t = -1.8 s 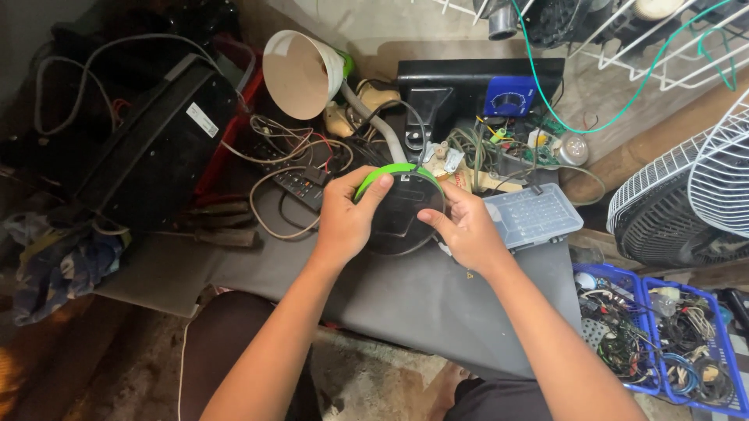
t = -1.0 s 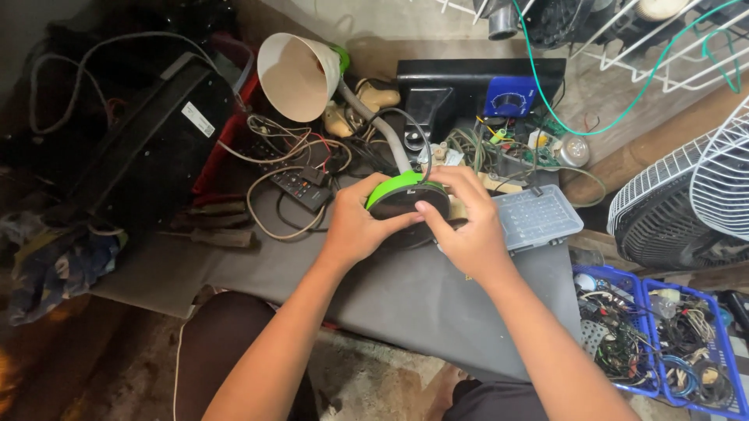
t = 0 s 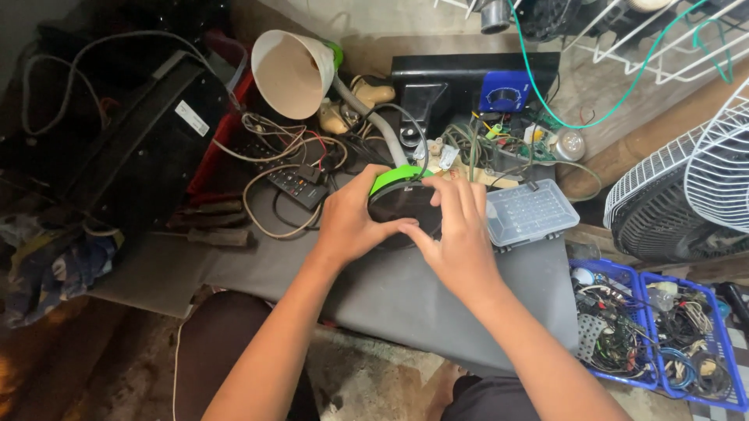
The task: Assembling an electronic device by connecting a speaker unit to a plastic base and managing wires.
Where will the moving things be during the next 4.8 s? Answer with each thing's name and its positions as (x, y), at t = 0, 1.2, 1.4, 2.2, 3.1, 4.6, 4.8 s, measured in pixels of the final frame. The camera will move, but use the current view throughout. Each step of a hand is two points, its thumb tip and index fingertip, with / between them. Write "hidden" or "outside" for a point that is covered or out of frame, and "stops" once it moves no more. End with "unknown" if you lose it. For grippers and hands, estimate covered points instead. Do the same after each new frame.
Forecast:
gooseneck desk lamp with green base: (396, 177) (399, 199) (390, 198) (372, 225) stops
black round base cover: (407, 210) (406, 234) (433, 230) (486, 176) (483, 188) (457, 205) (445, 209)
beige weight disc: hidden (392, 227) (409, 221) (453, 174) (401, 195) (333, 218) (335, 217)
left hand: (416, 229)/(391, 177) (387, 183)/(400, 168) (382, 181)/(391, 168) (376, 179)/(372, 142) (376, 179)/(392, 161) (333, 197)/(333, 192) (334, 203)/(332, 199)
right hand: (400, 224)/(426, 186) (418, 235)/(414, 220) (435, 231)/(441, 208) (487, 182)/(498, 161) (513, 162)/(505, 152) (483, 174)/(486, 173) (473, 181)/(478, 176)

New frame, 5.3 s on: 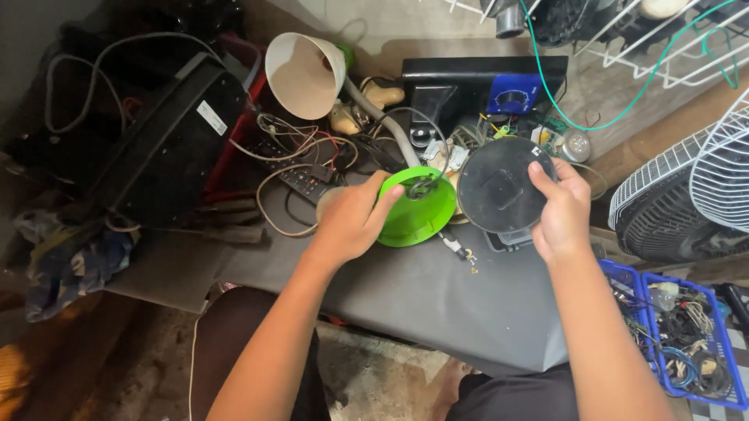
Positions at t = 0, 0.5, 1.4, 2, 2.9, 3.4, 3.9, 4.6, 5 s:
gooseneck desk lamp with green base: (415, 207) (407, 196) (393, 199) (390, 197) (399, 205) (384, 202) (387, 209) (391, 206) (400, 212)
black round base cover: (506, 185) (493, 197) (517, 209) stops
black lamp power cord: (437, 126) (437, 126) (431, 117) (423, 114) (434, 120) (419, 114) (425, 122) (411, 126) (438, 128)
left hand: (397, 188)/(392, 188) (374, 157)/(381, 184) (401, 170)/(400, 188) (402, 177)/(395, 186) (402, 179)/(397, 192) (391, 170)/(388, 183) (393, 180)/(394, 189) (415, 192)/(406, 168) (416, 200)/(420, 168)
right hand: (532, 159)/(534, 166) (506, 176)/(524, 173) (426, 173)/(426, 153) (421, 155)/(423, 153) (429, 151)/(431, 159) (422, 173)/(428, 160) (431, 154)/(431, 151) (414, 160)/(413, 171) (443, 158)/(438, 170)

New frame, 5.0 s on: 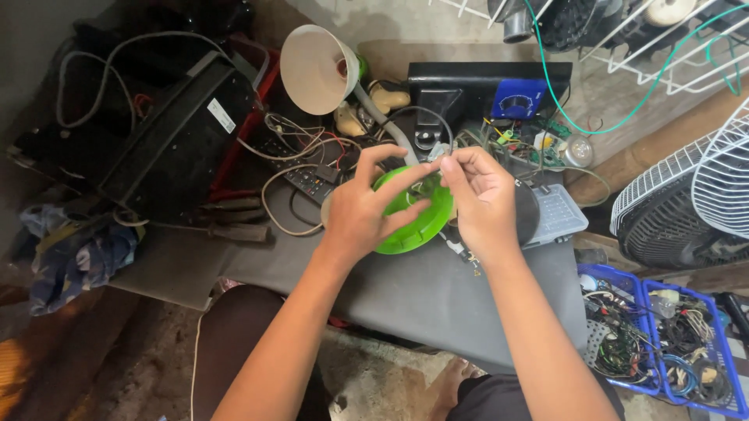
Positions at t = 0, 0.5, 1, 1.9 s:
left hand: (422, 199)/(428, 168) (419, 192)/(415, 168) (420, 192)/(408, 176) (427, 199)/(415, 174)
right hand: (449, 158)/(444, 170) (451, 154)/(444, 167) (429, 166)/(435, 164) (446, 161)/(448, 163)

